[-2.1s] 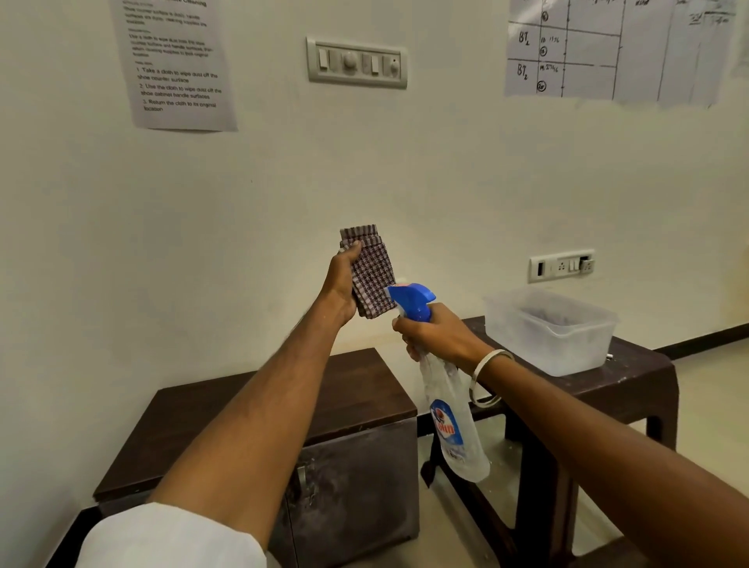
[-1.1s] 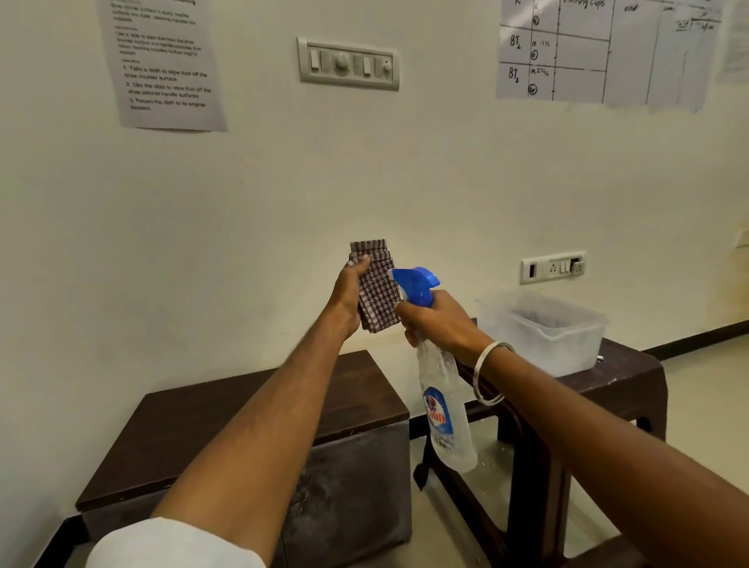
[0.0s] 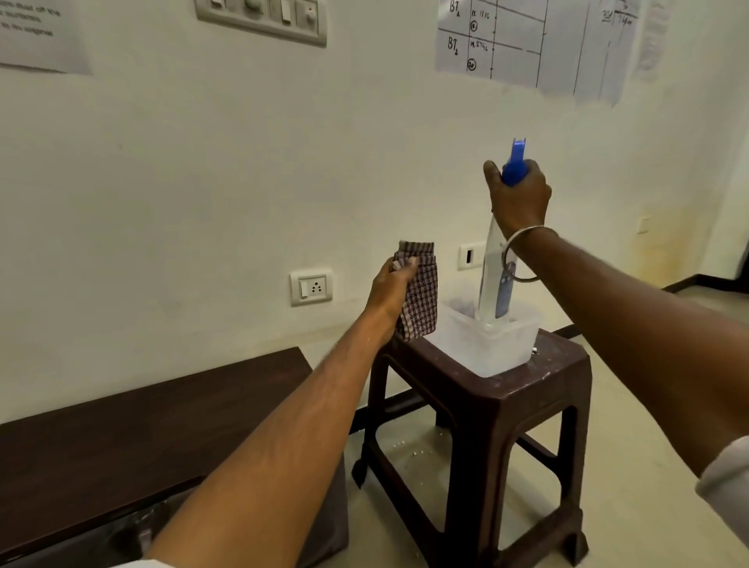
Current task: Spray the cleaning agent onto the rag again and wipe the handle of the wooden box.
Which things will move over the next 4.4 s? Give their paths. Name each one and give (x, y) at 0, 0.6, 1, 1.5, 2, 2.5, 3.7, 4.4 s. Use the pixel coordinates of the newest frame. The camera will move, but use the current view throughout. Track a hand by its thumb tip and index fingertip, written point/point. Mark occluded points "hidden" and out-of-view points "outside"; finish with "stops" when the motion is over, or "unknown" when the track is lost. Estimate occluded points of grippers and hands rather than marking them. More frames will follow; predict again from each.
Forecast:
checkered cloth rag: (418, 292) (396, 305) (377, 315) (357, 310) (240, 342) (142, 474) (199, 545) (200, 555)
clear spray bottle with blue nozzle: (502, 246) (496, 288) (492, 291) (492, 290) (492, 290) hidden hidden hidden
left hand: (414, 260)/(421, 264) (394, 275)/(399, 276) (373, 284)/(378, 286) (349, 279)/(353, 278) (218, 310)/(227, 313) (130, 457)/(146, 455) (191, 509)/(193, 517) (190, 529)/(194, 527)
right hand: (488, 160)/(503, 172) (479, 226)/(499, 235) (470, 242)/(510, 237) (409, 287)/(407, 264) (268, 378)/(245, 330) (172, 483)/(151, 460) (201, 504)/(210, 502) (203, 523)/(209, 514)

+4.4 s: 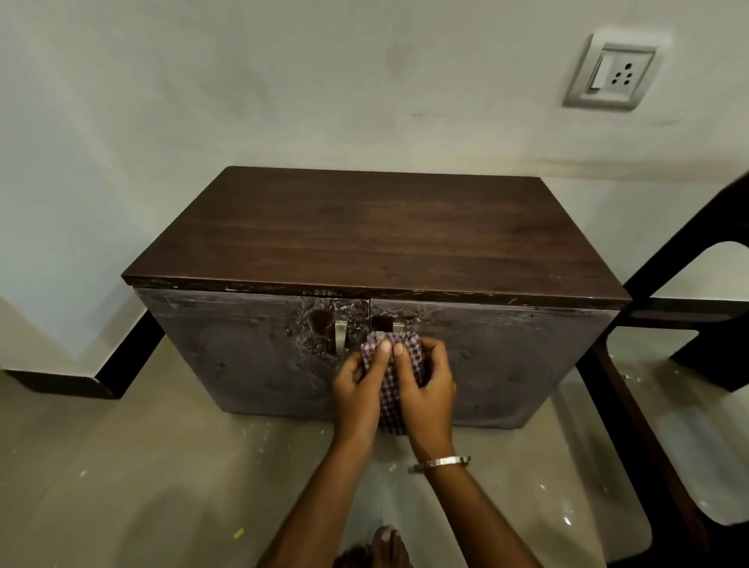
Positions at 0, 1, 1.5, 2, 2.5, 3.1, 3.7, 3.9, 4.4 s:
checkered cloth rag: (391, 377) (392, 397) (392, 401) (395, 376) (388, 396) (393, 412) (338, 377) (333, 371) (332, 380)
left hand: (385, 345)/(386, 344) (391, 367)/(384, 363) (393, 367)/(386, 363) (393, 337)/(389, 339) (392, 366)/(385, 360) (392, 372)/(383, 373) (332, 328)/(324, 333) (328, 320)/(322, 326) (329, 335)/(327, 337)
right hand: (399, 346)/(407, 340) (399, 366)/(411, 357) (398, 364)/(412, 357) (401, 328)/(412, 321) (399, 362)/(410, 358) (402, 372)/(411, 370) (346, 329)/(361, 323) (340, 321)/(355, 322) (341, 335)/(354, 335)

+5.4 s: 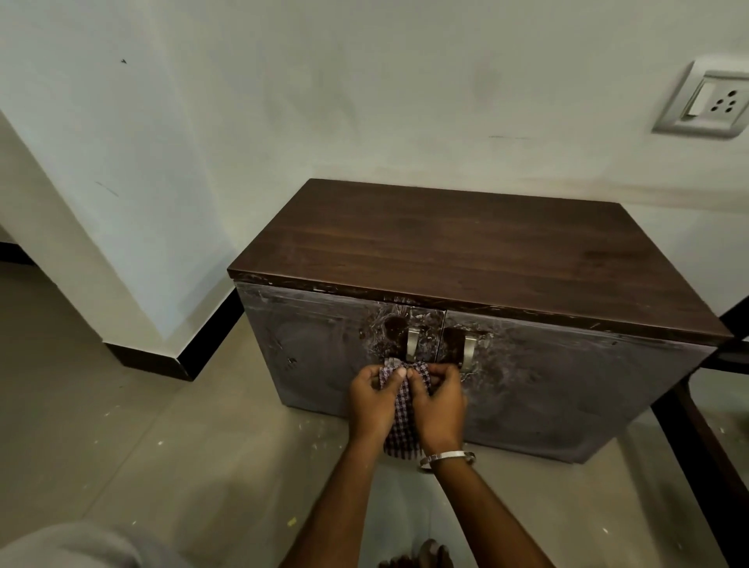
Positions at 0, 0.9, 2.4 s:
checkered cloth rag: (404, 406) (560, 274) outside
left hand: (402, 368)/(393, 367) (561, 213)/(544, 207) outside
right hand: (415, 370)/(426, 366) (573, 236)/(587, 219) outside

